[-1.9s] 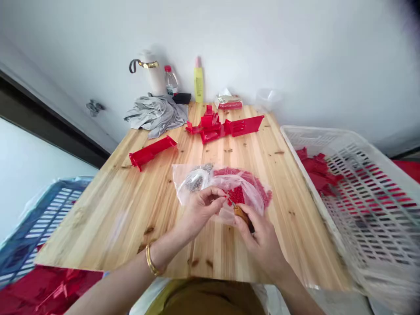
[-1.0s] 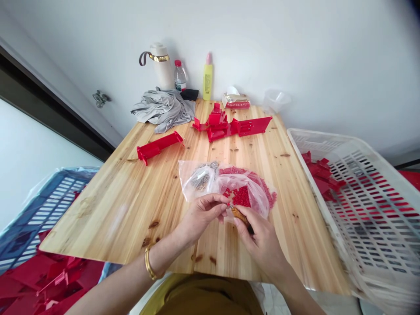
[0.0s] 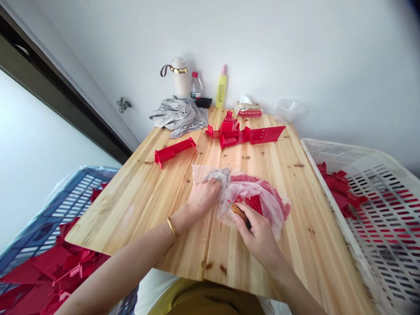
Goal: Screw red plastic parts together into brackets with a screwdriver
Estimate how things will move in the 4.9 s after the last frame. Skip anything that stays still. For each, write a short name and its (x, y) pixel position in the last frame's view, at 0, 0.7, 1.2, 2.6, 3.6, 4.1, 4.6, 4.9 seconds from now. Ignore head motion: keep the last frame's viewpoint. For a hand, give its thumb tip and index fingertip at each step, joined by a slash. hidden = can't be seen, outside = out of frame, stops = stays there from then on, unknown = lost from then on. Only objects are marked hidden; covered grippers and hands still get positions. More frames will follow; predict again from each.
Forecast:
wooden-handled screwdriver: (240, 213) (227, 200) (227, 201) hidden (236, 191) (228, 190) (225, 224) (255, 237)
red plastic bracket plate: (229, 123) (229, 123) (229, 123) (228, 112) (233, 175) (228, 168) (177, 154) (174, 153)
left hand: (215, 188)/(217, 191) (217, 182)/(213, 188) (217, 188)/(215, 191) (234, 114)/(232, 116) (225, 186)/(233, 182) (216, 179)/(222, 176) (173, 156)/(178, 153) (221, 181)/(223, 179)
right hand: (237, 214)/(232, 206) (225, 200)/(220, 196) (226, 204)/(221, 199) unknown

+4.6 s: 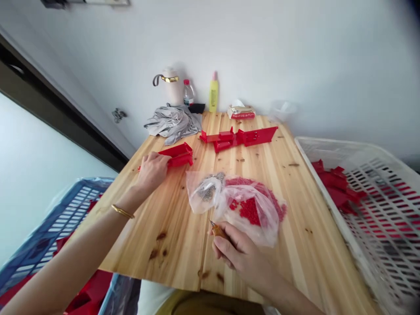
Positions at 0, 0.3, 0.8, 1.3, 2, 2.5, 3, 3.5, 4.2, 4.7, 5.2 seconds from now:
wooden-handled screwdriver: (219, 231) (250, 243) (267, 240) (255, 237) (240, 232) (244, 226) (242, 222) (231, 214) (232, 215) (250, 210) (257, 208)
left hand: (168, 163)/(173, 160) (214, 186)/(217, 185) (240, 205)/(236, 208) (235, 214)/(237, 216) (227, 215)/(230, 219) (223, 214)/(227, 211) (211, 198)/(212, 201) (219, 197)/(219, 200) (225, 202)/(225, 207) (223, 130)/(223, 126) (224, 136)/(222, 134)
right hand: (215, 237)/(212, 245) (246, 246)/(236, 244) (266, 241)/(253, 238) (251, 239)/(244, 230) (239, 236)/(231, 222) (241, 231)/(236, 219) (239, 225)/(234, 218) (228, 216)/(223, 213) (232, 219)/(225, 211) (248, 213)/(240, 207) (256, 211)/(247, 205)

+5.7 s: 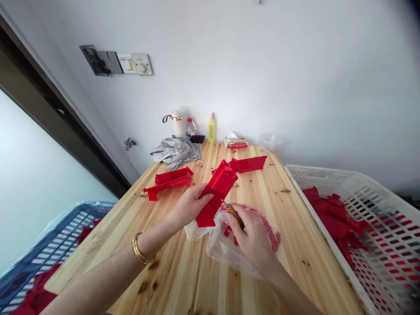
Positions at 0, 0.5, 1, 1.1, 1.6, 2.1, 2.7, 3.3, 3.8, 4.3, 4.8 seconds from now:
wooden-handled screwdriver: (232, 212) (229, 214) (225, 211) (225, 212) (214, 221) (214, 273) (255, 274) (249, 271) (245, 258) (239, 257) (241, 263)
red plastic bracket plate: (216, 192) (219, 200) (218, 203) (218, 204) (213, 200) (172, 192) (166, 191) stops
left hand: (217, 195)/(218, 196) (211, 208)/(216, 207) (212, 212)/(218, 209) (212, 213)/(220, 210) (203, 210)/(210, 207) (162, 195)/(169, 191) (232, 233)/(226, 235) (235, 235)/(232, 235) (231, 239)/(231, 239) (224, 244)/(227, 242) (223, 248)/(228, 249)
right hand: (230, 213)/(224, 210) (230, 218)/(224, 212) (237, 220)/(229, 215) (237, 221)/(229, 215) (210, 217)/(210, 225) (209, 278)/(205, 292) (252, 276)/(242, 276) (246, 274)/(237, 271) (243, 262)/(235, 251) (238, 262)/(230, 250) (240, 266)/(233, 255)

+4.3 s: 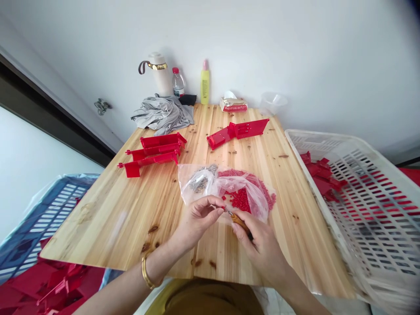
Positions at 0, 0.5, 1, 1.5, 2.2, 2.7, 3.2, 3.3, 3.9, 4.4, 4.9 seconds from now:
wooden-handled screwdriver: (238, 220) (240, 224) (236, 216) (232, 212) (222, 205) (247, 192) (252, 196) (252, 193) (223, 180) (218, 181) (214, 183)
red plastic bracket plate: (219, 137) (219, 137) (219, 137) (219, 137) (219, 137) (219, 137) (220, 137) (214, 134) (208, 160) (207, 171) (203, 174)
left hand: (223, 209)/(226, 207) (222, 212)/(227, 213) (203, 191)/(204, 192) (202, 184)/(202, 188) (212, 193)/(210, 195) (225, 159)/(226, 151) (218, 143)/(216, 137) (214, 143)/(213, 140) (208, 181)/(212, 167) (208, 186)/(214, 175) (200, 189)/(205, 174)
right hand: (237, 224)/(229, 214) (238, 226)/(231, 217) (234, 219)/(228, 215) (229, 214)/(223, 209) (219, 208)/(213, 204) (245, 195)/(235, 193) (251, 197)/(241, 197) (250, 196)/(240, 196) (221, 182)/(215, 182) (228, 190)/(220, 181) (214, 187)/(209, 192)

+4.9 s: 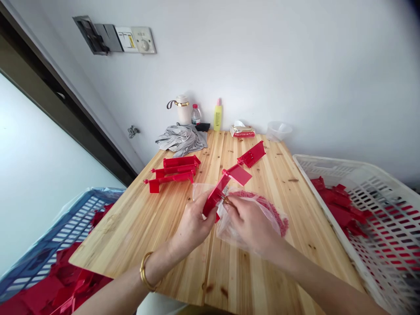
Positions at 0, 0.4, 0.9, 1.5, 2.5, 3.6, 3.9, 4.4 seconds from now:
wooden-handled screwdriver: (228, 201) (197, 232) (240, 257) (270, 252) (249, 238) (228, 225) (231, 226) (235, 222)
red plastic bracket plate: (218, 192) (182, 190) (170, 187) (164, 189) stops
left hand: (216, 206)/(220, 193) (179, 204)/(180, 192) (182, 193)/(183, 184) (246, 220)/(247, 223) (216, 210)/(218, 210) (216, 213)/(216, 215) (218, 215)/(221, 217) (229, 209)/(228, 212)
right hand: (228, 205)/(224, 210) (194, 237)/(193, 248) (239, 263)/(232, 261) (268, 255)/(259, 248) (246, 241)/(239, 235) (227, 229)/(222, 223) (230, 231)/(224, 225) (235, 225)/(229, 218)

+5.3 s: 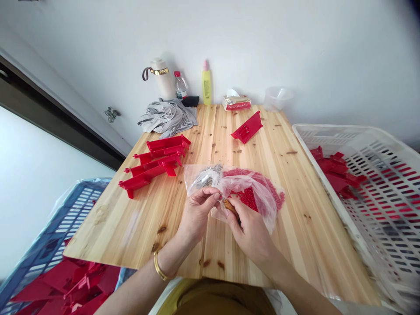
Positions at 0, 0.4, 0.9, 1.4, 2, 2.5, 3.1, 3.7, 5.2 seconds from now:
wooden-handled screwdriver: (229, 206) (230, 207) (227, 207) (227, 210) (227, 208) (241, 206) (267, 205) (261, 180) (188, 231)
red plastic bracket plate: (247, 128) (247, 128) (247, 128) (247, 128) (247, 128) (247, 128) (247, 123) (232, 153) (151, 188)
left hand: (221, 195)/(219, 194) (217, 193)/(217, 193) (217, 195)/(213, 190) (216, 195)/(212, 190) (216, 198)/(211, 192) (226, 193)/(221, 182) (257, 135)/(253, 123) (228, 158)/(234, 153) (151, 206)/(150, 187)
right hand: (229, 211)/(223, 203) (230, 211)/(224, 203) (228, 212)/(220, 205) (229, 214)/(220, 206) (229, 213)/(221, 204) (240, 209)/(234, 199) (267, 209)/(257, 198) (259, 183)/(250, 172) (183, 233)/(185, 243)

